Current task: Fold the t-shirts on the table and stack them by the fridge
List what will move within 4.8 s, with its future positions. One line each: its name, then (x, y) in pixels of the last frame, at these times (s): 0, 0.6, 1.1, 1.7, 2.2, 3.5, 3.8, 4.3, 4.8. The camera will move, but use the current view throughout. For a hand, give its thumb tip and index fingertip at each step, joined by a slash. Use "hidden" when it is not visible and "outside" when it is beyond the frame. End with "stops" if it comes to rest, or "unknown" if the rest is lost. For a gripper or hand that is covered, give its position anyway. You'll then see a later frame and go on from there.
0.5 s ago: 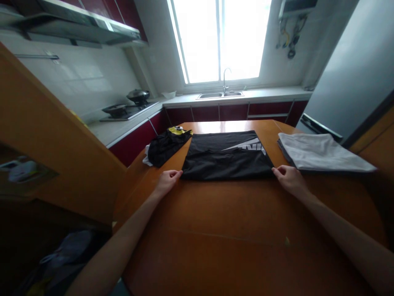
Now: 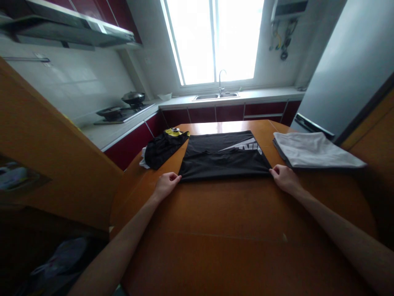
black t-shirt with white logo: (223, 156) (222, 156) (223, 157) (222, 155) (224, 175) (227, 196) stops
left hand: (182, 176)/(178, 181) (196, 181)/(196, 170) (184, 183)/(188, 179) (181, 181)/(187, 181) (166, 209)/(176, 208) (178, 194)/(177, 195) (178, 191)/(176, 193) (180, 193)/(181, 185) (205, 215)/(204, 196)
right hand: (270, 170)/(272, 175) (251, 176)/(249, 164) (266, 175)/(259, 170) (268, 175)/(262, 175) (283, 202)/(275, 203) (271, 182)/(270, 185) (272, 180)/(271, 182) (272, 179)/(269, 176) (249, 202)/(250, 185)

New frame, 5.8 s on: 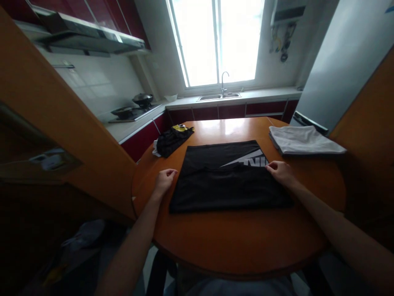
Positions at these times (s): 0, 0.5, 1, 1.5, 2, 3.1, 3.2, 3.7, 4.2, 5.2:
black t-shirt with white logo: (225, 176) (228, 177) (225, 177) (225, 177) (225, 177) (226, 176) (226, 176) (225, 180) (224, 194) (224, 182)
left hand: (177, 171)/(177, 173) (184, 173)/(182, 174) (190, 175)/(192, 171) (199, 187)/(198, 175) (197, 199)/(199, 184) (170, 209)/(182, 202) (171, 209)/(182, 203) (164, 215)/(173, 213) (148, 202)/(156, 201) (185, 167)/(185, 168)
right hand: (266, 166)/(267, 169) (269, 166)/(270, 169) (280, 161)/(274, 156) (252, 185)/(257, 172) (259, 198)/(252, 180) (291, 202)/(275, 200) (289, 202)/(276, 199) (296, 206)/(286, 205) (304, 188)/(299, 183) (259, 158)/(258, 158)

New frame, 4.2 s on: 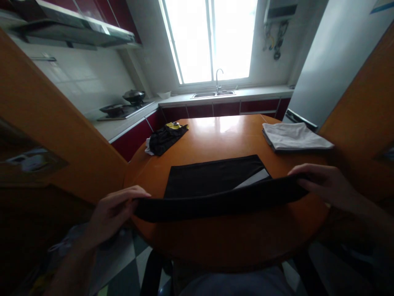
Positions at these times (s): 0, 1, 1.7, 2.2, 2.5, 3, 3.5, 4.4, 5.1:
black t-shirt with white logo: (218, 189) (217, 175) stops
left hand: (139, 200)/(149, 200) (179, 165)/(179, 166) (213, 166)/(214, 157) (219, 172)/(219, 161) (220, 172)/(218, 161) (219, 176)/(219, 165) (223, 183)/(225, 170) stops
right hand: (295, 182)/(291, 177) (253, 155)/(252, 154) (229, 158)/(227, 150) (227, 167)/(231, 156) (251, 157)/(255, 149) (224, 183)/(223, 169) (225, 181)/(223, 169) (239, 163)/(236, 152) (231, 177)/(229, 167)

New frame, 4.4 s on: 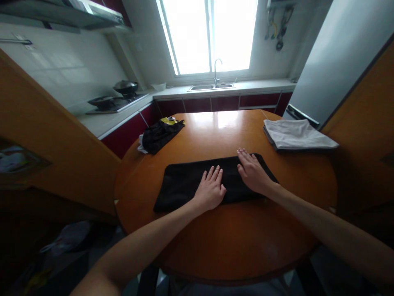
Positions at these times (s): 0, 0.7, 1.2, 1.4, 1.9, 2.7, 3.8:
left hand: (223, 185)/(223, 170) (225, 187)/(224, 172) (204, 184)/(204, 170) (183, 190)/(182, 176) (200, 177)/(196, 165) (221, 172)/(219, 162) (227, 178)/(225, 166)
right hand: (240, 164)/(237, 151) (230, 178)/(228, 167) (229, 178)/(228, 166) (229, 178)/(227, 167) (228, 177)/(227, 166) (230, 171)/(230, 159) (235, 170)/(234, 161)

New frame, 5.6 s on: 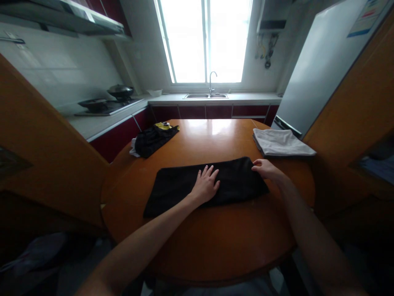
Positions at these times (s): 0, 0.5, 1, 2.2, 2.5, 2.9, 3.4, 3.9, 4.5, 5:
black t-shirt with white logo: (207, 184) (205, 184) (196, 185) (196, 185) (193, 185) (181, 184) (179, 189) stops
left hand: (218, 182)/(218, 171) (223, 175)/(229, 170) (219, 172)/(220, 162) (221, 178)/(217, 162) (213, 166)/(209, 151) (176, 171)/(177, 157) (167, 185)/(166, 170) (163, 188)/(164, 172) (156, 189)/(164, 173) (174, 178)/(175, 169)
right hand: (251, 170)/(250, 167) (240, 162)/(240, 154) (227, 168)/(222, 165) (233, 165)/(228, 169) (230, 168)/(225, 166) (207, 204)/(199, 183) (209, 204)/(196, 194) (209, 207)/(194, 200) (208, 208)/(193, 200) (208, 209)/(192, 204)

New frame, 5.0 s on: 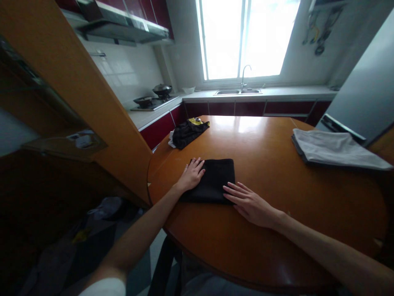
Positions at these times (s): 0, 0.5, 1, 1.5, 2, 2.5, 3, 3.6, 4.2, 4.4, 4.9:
left hand: (204, 169)/(205, 161) (205, 171)/(205, 161) (205, 171)/(205, 161) (205, 171)/(204, 161) (205, 171)/(204, 161) (205, 171)/(204, 161) (205, 171)/(204, 161) (205, 171)/(204, 161) (196, 163)/(194, 153) (193, 163)/(191, 155) (191, 166)/(188, 167)
right hand: (236, 205)/(221, 196) (221, 165)/(222, 153) (227, 160)/(231, 152) (214, 196)/(210, 182) (220, 172)/(219, 160) (215, 172)/(217, 160) (223, 171)/(218, 159) (222, 172)/(222, 162) (218, 178)/(214, 167) (220, 175)/(217, 167) (231, 165)/(231, 163)

